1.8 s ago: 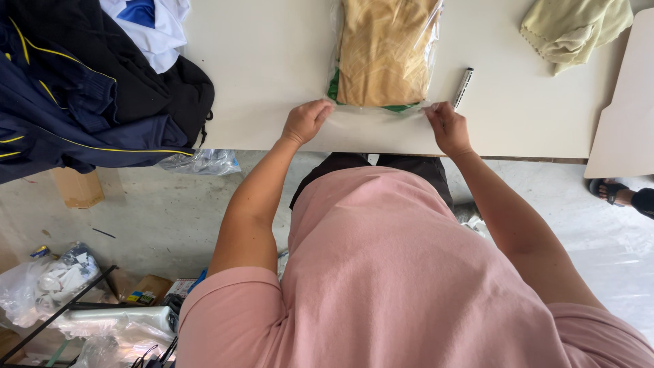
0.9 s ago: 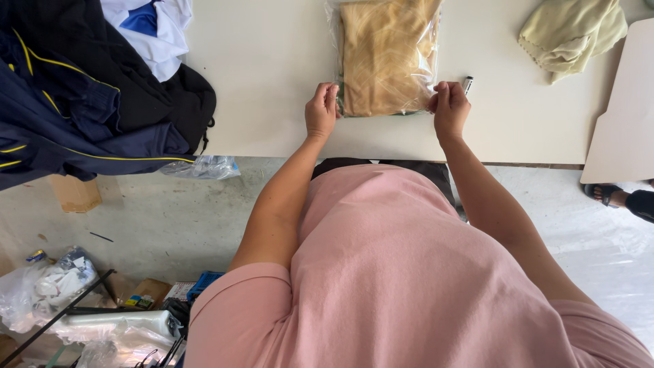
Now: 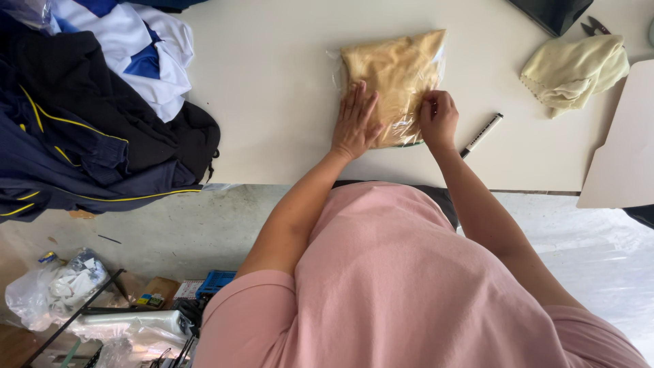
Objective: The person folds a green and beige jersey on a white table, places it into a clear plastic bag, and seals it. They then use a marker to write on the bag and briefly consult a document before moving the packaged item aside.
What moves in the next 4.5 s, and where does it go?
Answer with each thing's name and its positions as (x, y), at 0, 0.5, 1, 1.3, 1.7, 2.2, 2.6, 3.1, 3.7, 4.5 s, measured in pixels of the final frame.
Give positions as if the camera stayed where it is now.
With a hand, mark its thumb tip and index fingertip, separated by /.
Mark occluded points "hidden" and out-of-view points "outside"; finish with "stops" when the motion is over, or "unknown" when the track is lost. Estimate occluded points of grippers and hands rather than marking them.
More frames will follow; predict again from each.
green and beige jersey in clear plastic bag: (393, 91) (395, 81) (374, 84) (366, 92) (364, 95) (374, 97) (361, 86) (361, 86) (361, 86) (366, 87)
white marker with black cap: (481, 135) (481, 135) (481, 135) (481, 135) (481, 135) (481, 135) (452, 128) (401, 130) (429, 37) (373, 74)
left hand: (382, 124)/(373, 92) (362, 59)/(346, 48) (338, 140)/(341, 137) (350, 129)/(356, 113) (367, 105)/(365, 73) (351, 96)/(333, 64) (396, 143)/(397, 114) (386, 129)/(387, 148) (345, 131)/(353, 149) (370, 101)/(358, 63)
right hand: (423, 101)/(424, 99) (432, 35)/(442, 27) (432, 145)/(432, 139) (390, 118)/(392, 98) (366, 99)/(372, 67) (444, 109)/(461, 97) (437, 136)/(437, 131) (410, 92)/(399, 106) (434, 14)/(436, 27) (370, 72)/(385, 69)

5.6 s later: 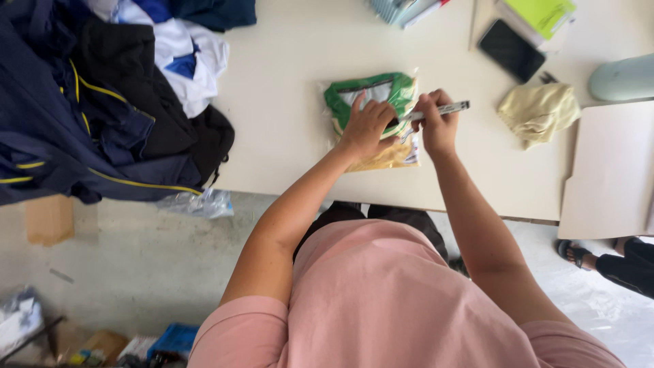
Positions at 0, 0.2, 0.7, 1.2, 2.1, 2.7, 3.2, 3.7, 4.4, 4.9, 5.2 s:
green and beige jersey in clear plastic bag: (374, 121) (390, 116) (390, 116) (390, 116) (390, 116) (433, 138) outside outside outside outside outside
white marker with black cap: (431, 112) (451, 132) (483, 220) (477, 239) (331, 116) (376, 134) (421, 84) (417, 83) (448, 101) stops
left hand: (397, 140)/(393, 115) (416, 148)/(412, 138) (440, 199)/(445, 198) (436, 167)/(451, 192) (347, 116)/(340, 124) (385, 149)/(374, 146) (413, 91)/(398, 95) (412, 106)/(382, 62) (436, 127)/(402, 83) (441, 131)/(406, 89) (441, 133)/(406, 90)
right hand: (423, 96)/(425, 109) (429, 119)/(432, 130) (468, 218)/(468, 209) (452, 233)/(457, 228) (424, 157)/(417, 160) (449, 147)/(448, 143) outside outside outside outside outside

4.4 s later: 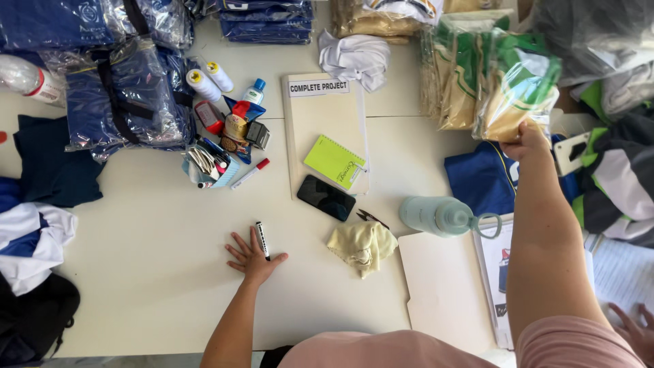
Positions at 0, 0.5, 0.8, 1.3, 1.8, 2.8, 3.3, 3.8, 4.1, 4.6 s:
green and beige jersey in clear plastic bag: (518, 88) (522, 66) (546, 29) (493, 82) (513, 42) hidden hidden hidden hidden hidden
white lettered jersey in clear plastic bag: (407, 8) (407, 8) hidden hidden hidden hidden hidden (259, 205) (197, 307) outside
left hand: (288, 256)/(250, 227) (292, 259)/(254, 230) (293, 260)/(254, 232) (294, 259)/(254, 232) (294, 265)/(255, 237) (306, 290)/(268, 262) (307, 286)/(266, 260) (248, 302)/(249, 282) (177, 342)/(201, 321) (91, 344)/(90, 327)
right hand: (512, 110)/(500, 109) (524, 97)/(516, 91) (562, 63)/(554, 52) (502, 111)/(484, 112) (544, 54)/(524, 61) unknown

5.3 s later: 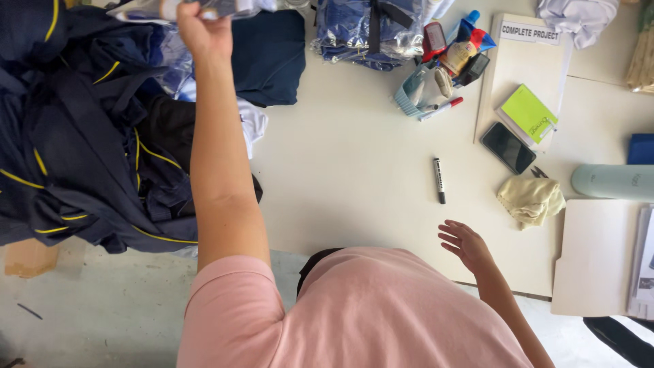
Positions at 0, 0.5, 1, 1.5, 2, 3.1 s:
white marker with black cap: (438, 180) (438, 180) (446, 132) (458, 103) (458, 103) hidden
white lettered jersey in clear plastic bag: (194, 8) (264, 37) (264, 37) (264, 37) (264, 37) hidden
left hand: (197, 3)/outside (295, 147)/(294, 142) (301, 209)/(297, 205) (322, 212)/(317, 205) (315, 240)/(306, 248) (336, 263)/(332, 269)
right hand: (454, 226)/(446, 222) (439, 190)/(452, 183) (435, 139)/(434, 143) (434, 168)/(432, 162) (446, 267)/(434, 270) (433, 301)/(426, 302)

